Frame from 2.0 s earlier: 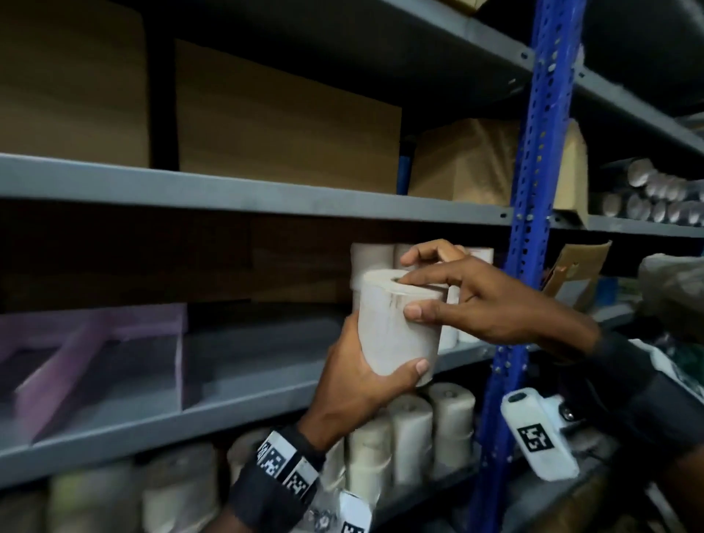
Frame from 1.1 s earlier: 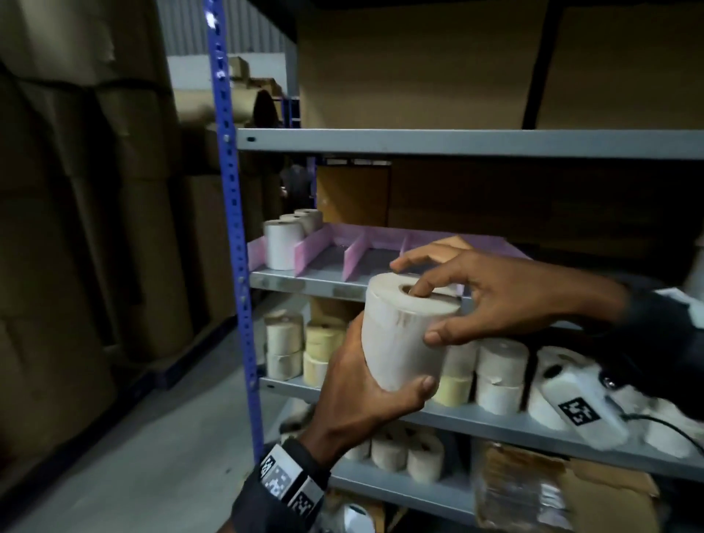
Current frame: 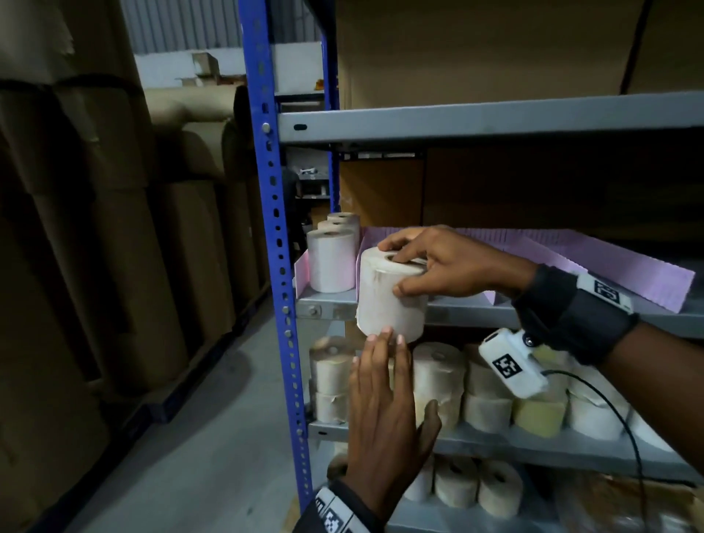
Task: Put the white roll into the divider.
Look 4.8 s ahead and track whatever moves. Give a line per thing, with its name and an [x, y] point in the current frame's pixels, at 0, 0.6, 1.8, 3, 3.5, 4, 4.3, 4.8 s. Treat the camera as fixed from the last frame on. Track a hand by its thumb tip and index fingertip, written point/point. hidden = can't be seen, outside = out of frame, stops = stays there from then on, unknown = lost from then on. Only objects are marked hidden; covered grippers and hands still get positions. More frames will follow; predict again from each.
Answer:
white roll with brown stain: [392, 295] [390, 271] [389, 242] stops
left hand: [432, 409]/[402, 343] [423, 359]/[397, 308] [408, 349]/[397, 309] [410, 354]/[401, 306] [537, 431]/[526, 389] outside outside outside
right hand: [396, 287]/[388, 271] [388, 263]/[387, 260] [387, 234]/[396, 225] [403, 230]/[404, 228] [649, 401]/[616, 364] outside outside outside

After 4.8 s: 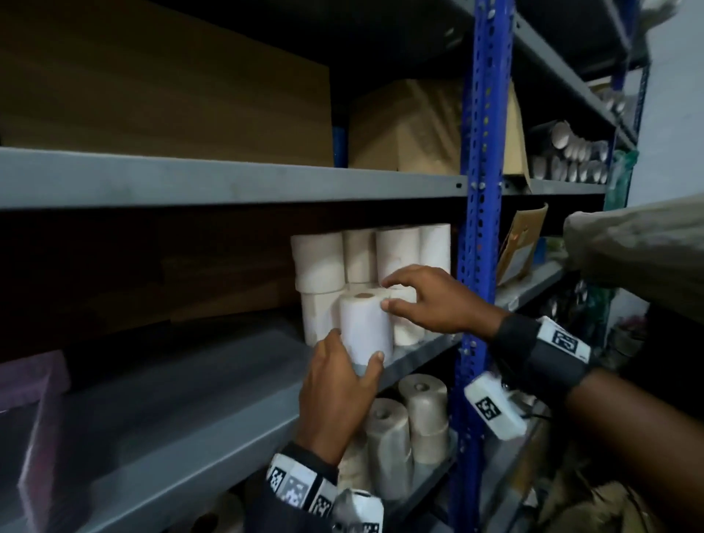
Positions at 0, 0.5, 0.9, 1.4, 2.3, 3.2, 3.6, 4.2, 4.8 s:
bluish white roll: [366, 326] [364, 328] [373, 333] outside hidden hidden hidden outside outside
left hand: [379, 350]/[340, 324] [382, 349]/[342, 318] [404, 374]/[353, 314] outside unknown
right hand: [383, 303]/[382, 284] [367, 316]/[357, 300] [381, 332]/[367, 307] outside unknown

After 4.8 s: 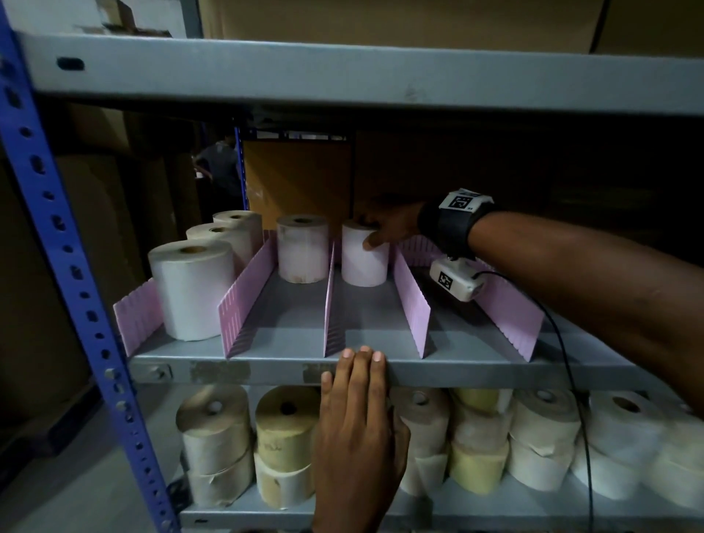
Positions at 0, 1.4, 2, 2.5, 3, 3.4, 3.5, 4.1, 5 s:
left hand: [387, 418]/[369, 364] [401, 440]/[377, 362] outside outside outside outside outside outside outside
right hand: [363, 244]/[359, 220] [394, 243]/[397, 231] outside outside outside outside outside outside unknown

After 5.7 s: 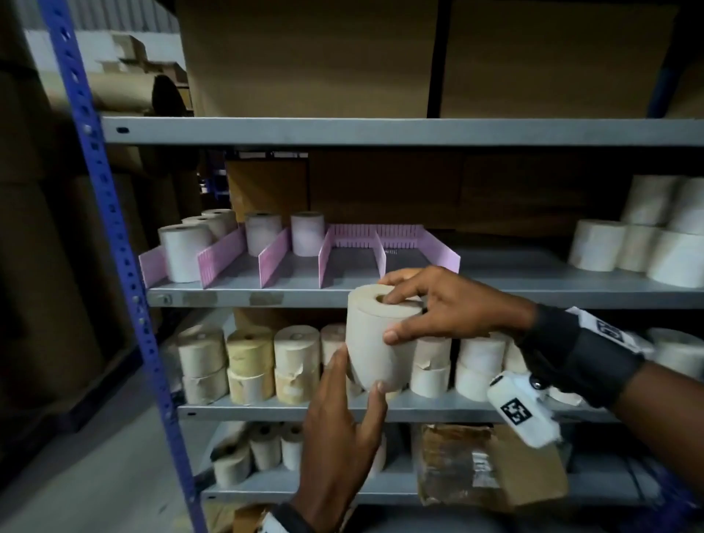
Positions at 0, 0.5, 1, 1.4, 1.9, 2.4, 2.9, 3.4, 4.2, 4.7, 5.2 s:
off-white roll: [381, 337] [355, 274] [352, 259] [353, 245] [353, 237] stops
left hand: [383, 384]/[358, 340] [387, 359]/[361, 315] [375, 321]/[358, 292] [370, 319]/[359, 293] [374, 320]/[359, 295] [371, 321]/[359, 294] [374, 328]/[364, 292] [489, 374]/[488, 366] [626, 270]/[607, 260] [607, 254]/[597, 253] [602, 265]/[593, 258]
right hand: [388, 335]/[376, 313] [349, 267]/[353, 255] [341, 246]/[353, 243] [348, 235]/[362, 231] [349, 231]/[348, 214] [349, 227]/[347, 214] [382, 234]/[381, 223] [528, 296]/[528, 286] [663, 266]/[665, 254] [607, 230]/[608, 224] [599, 236]/[597, 224]

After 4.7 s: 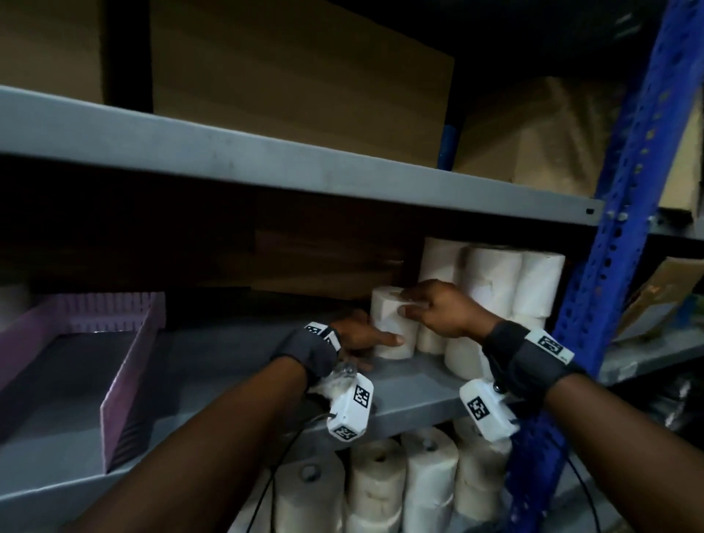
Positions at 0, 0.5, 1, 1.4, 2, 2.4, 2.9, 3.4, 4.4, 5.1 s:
white roll with streak mark: [394, 322] [394, 322] [437, 351] outside outside outside outside [54, 373] [101, 314] [108, 314]
left hand: [402, 340]/[394, 335] [400, 352]/[391, 342] [452, 402]/[430, 347] outside unknown
right hand: [400, 309]/[403, 297] [394, 314]/[394, 295] [449, 342]/[437, 318] outside/[400, 528] unknown

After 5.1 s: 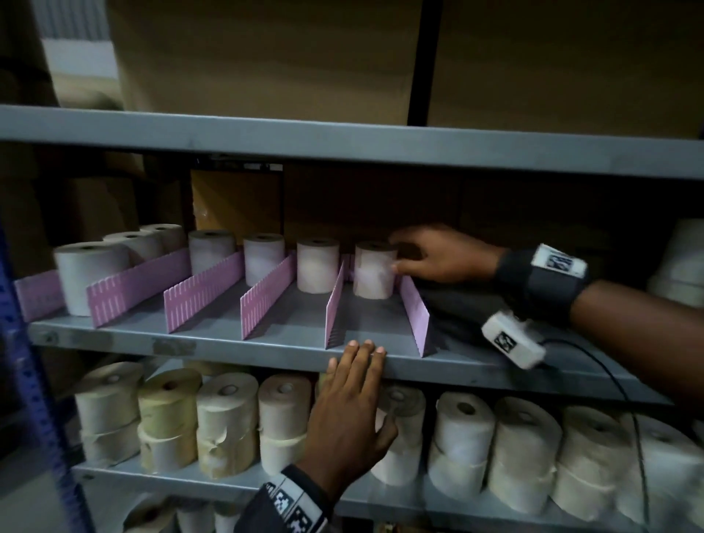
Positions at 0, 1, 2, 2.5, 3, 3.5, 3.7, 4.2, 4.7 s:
white roll with torn wrap: outside outside outside outside outside outside outside outside [81, 306]
left hand: [396, 416]/[381, 346] outside outside outside outside/[414, 483] outside outside [17, 431]/[14, 362] [100, 407]/[95, 346]
right hand: [392, 265]/[392, 237] outside outside outside outside/[408, 470] outside outside outside/[3, 347] [70, 300]/[93, 279]

